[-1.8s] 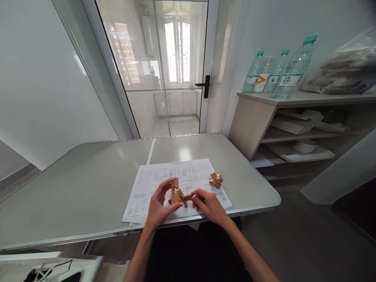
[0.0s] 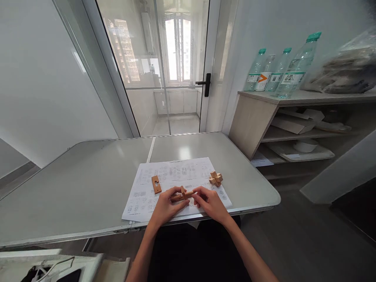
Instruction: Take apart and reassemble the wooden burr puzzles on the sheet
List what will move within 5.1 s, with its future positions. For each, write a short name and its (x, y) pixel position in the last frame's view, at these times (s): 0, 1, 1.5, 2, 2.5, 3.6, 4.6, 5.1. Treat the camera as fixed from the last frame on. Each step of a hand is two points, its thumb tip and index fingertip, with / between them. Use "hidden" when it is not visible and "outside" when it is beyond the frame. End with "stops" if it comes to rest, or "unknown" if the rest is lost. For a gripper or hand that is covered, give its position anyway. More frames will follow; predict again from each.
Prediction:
flat brown wooden piece with centre slot: (184, 192) (183, 197) (190, 200) (191, 201) (187, 203) (178, 200) (177, 201) (171, 185)
flat brown wooden piece with side notch: (183, 197) (183, 199) (187, 202) (188, 203) (190, 200) (188, 195) (190, 194) (196, 184)
left hand: (189, 201)/(185, 197) (189, 203)/(184, 199) (182, 211)/(192, 191) (181, 209)/(192, 194) (182, 205)/(191, 199) (177, 191)/(181, 192) (177, 194)/(181, 193) (174, 184)/(169, 174)
right hand: (193, 194)/(191, 196) (193, 195)/(191, 197) (196, 195)/(193, 199) (196, 196)/(193, 200) (196, 195)/(195, 199) (197, 192)/(198, 198) (200, 189)/(200, 195) (202, 183)/(203, 188)

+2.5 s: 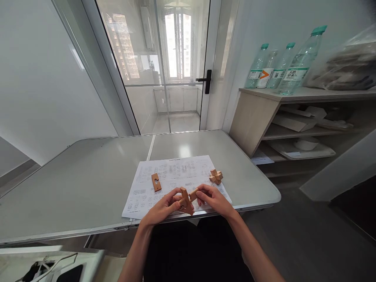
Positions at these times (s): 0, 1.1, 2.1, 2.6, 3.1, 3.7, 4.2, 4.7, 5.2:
flat brown wooden piece with centre slot: (187, 201) (178, 198) (177, 199) (170, 183) (170, 183) (174, 180) (171, 177) hidden hidden
flat brown wooden piece with side notch: (190, 198) (188, 193) (190, 191) (196, 182) (188, 183) (187, 183) (190, 186) (170, 175) hidden
left hand: (182, 203)/(190, 197) (176, 189)/(181, 190) (176, 192)/(181, 191) (174, 182)/(169, 171) (177, 185)/(173, 174) (181, 189)/(182, 183) (195, 192)/(195, 183) (174, 185)/(177, 177) (160, 177)/(162, 172)
right hand: (196, 193)/(195, 197) (197, 190)/(198, 195) (199, 187)/(200, 193) (202, 181)/(203, 186) (194, 189)/(195, 185) (194, 190)/(193, 191) stops

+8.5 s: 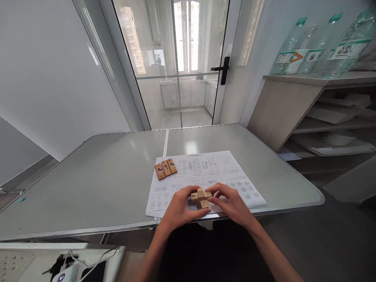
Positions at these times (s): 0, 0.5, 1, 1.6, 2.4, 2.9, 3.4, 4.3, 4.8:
pale wooden block burr puzzle: (201, 197) (203, 195) (203, 197) (200, 196) (198, 191) (200, 193) (201, 188) (204, 191) (205, 191)
left hand: (209, 211)/(203, 192) (209, 208)/(203, 190) (211, 210)/(205, 192) (210, 208)/(206, 187) (195, 186)/(195, 189) (195, 187)/(197, 190) (196, 189)/(197, 179) (203, 199)/(196, 176) (207, 204)/(200, 179)
right hand: (209, 197)/(206, 194) (210, 195)/(207, 192) (210, 197)/(207, 194) (207, 204)/(202, 188) (207, 196)/(209, 183) (205, 198)/(206, 184) (207, 195)/(205, 193) (211, 194)/(209, 196) (211, 194)/(209, 194)

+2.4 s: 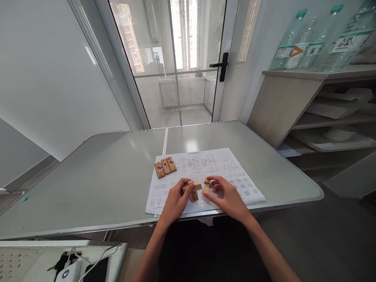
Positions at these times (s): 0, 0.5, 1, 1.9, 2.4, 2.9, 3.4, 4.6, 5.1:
pale wooden block burr puzzle: (196, 189) (199, 191) (199, 185) (202, 188) (204, 189) (205, 185) (200, 190) (176, 185) (155, 180)
left hand: (193, 184)/(193, 187) (194, 184)/(196, 187) (194, 186)/(196, 177) (202, 196)/(194, 174) (205, 201)/(198, 177) (196, 187)/(187, 173) (203, 200)/(199, 183) (187, 187)/(175, 177) (165, 179)/(152, 174)
right hand: (205, 193)/(207, 180) (204, 195)/(204, 181) (206, 192)/(204, 190) (209, 191)/(208, 193) (209, 191)/(207, 191) (218, 182)/(223, 188) (209, 191)/(214, 194) (213, 183)/(213, 189) (212, 184)/(213, 191)

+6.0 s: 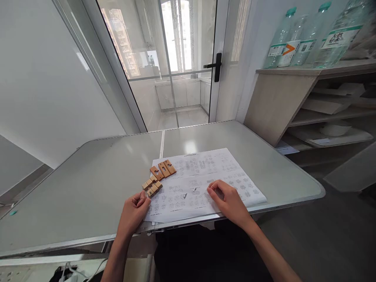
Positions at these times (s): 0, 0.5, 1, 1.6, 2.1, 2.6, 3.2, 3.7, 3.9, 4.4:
flat brown wooden piece with C-shaped notch: (157, 173) (157, 173) (157, 173) (157, 173) (157, 173) (153, 174) (162, 173) (179, 175) (185, 178) (199, 182)
flat brown wooden piece with centre slot: (164, 170) (164, 170) (164, 170) (164, 170) (164, 170) (160, 167) (167, 167) (184, 170) (191, 173) (207, 180)
flat brown wooden piece with side notch: (170, 167) (170, 167) (170, 167) (170, 167) (167, 167) (166, 164) (172, 164) (189, 166) (196, 169) (214, 176)
left hand: (150, 199)/(137, 206) (149, 201)/(139, 207) (150, 202)/(139, 208) (150, 200)/(139, 208) (150, 201)/(139, 207) (150, 200)/(140, 208) (151, 199)/(140, 208) (152, 197)/(140, 207) (152, 198)/(140, 207) (163, 197)/(153, 210)
right hand: (209, 187)/(212, 195) (206, 190)/(211, 199) (193, 185)/(188, 183) (183, 181)/(177, 174) (174, 183)/(166, 173) (161, 184)/(153, 177) (167, 184)/(161, 174) (187, 189)/(179, 175) (195, 194)/(185, 178) (212, 202)/(202, 182)

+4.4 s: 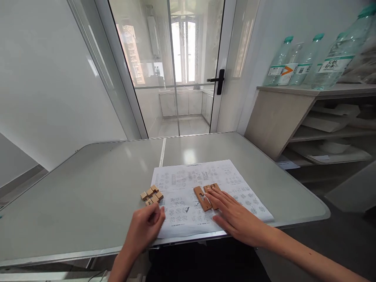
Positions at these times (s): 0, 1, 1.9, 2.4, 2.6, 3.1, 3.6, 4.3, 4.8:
flat brown wooden piece with centre slot: (209, 193) (212, 196) (211, 186) (209, 181) (210, 183) (212, 186) (208, 189) (203, 187) (204, 188)
flat brown wooden piece with side notch: (216, 190) (226, 198) (225, 194) (224, 189) (225, 190) (226, 187) (215, 183) (215, 183) (217, 188)
left hand: (163, 209)/(152, 223) (214, 216)/(208, 182) (212, 201)/(210, 175) (212, 193)/(205, 169) (213, 198)/(210, 172) (216, 202)/(212, 172) (210, 203)/(210, 174) (206, 202)/(204, 172) (209, 206)/(207, 174)
right hand: (215, 218)/(205, 195) (227, 209)/(225, 202) (229, 193)/(234, 203) (231, 187)/(233, 199) (232, 189)/(232, 199) (232, 182)/(242, 194) (219, 180)/(226, 189) (219, 180)/(225, 190) (222, 184)/(227, 194)

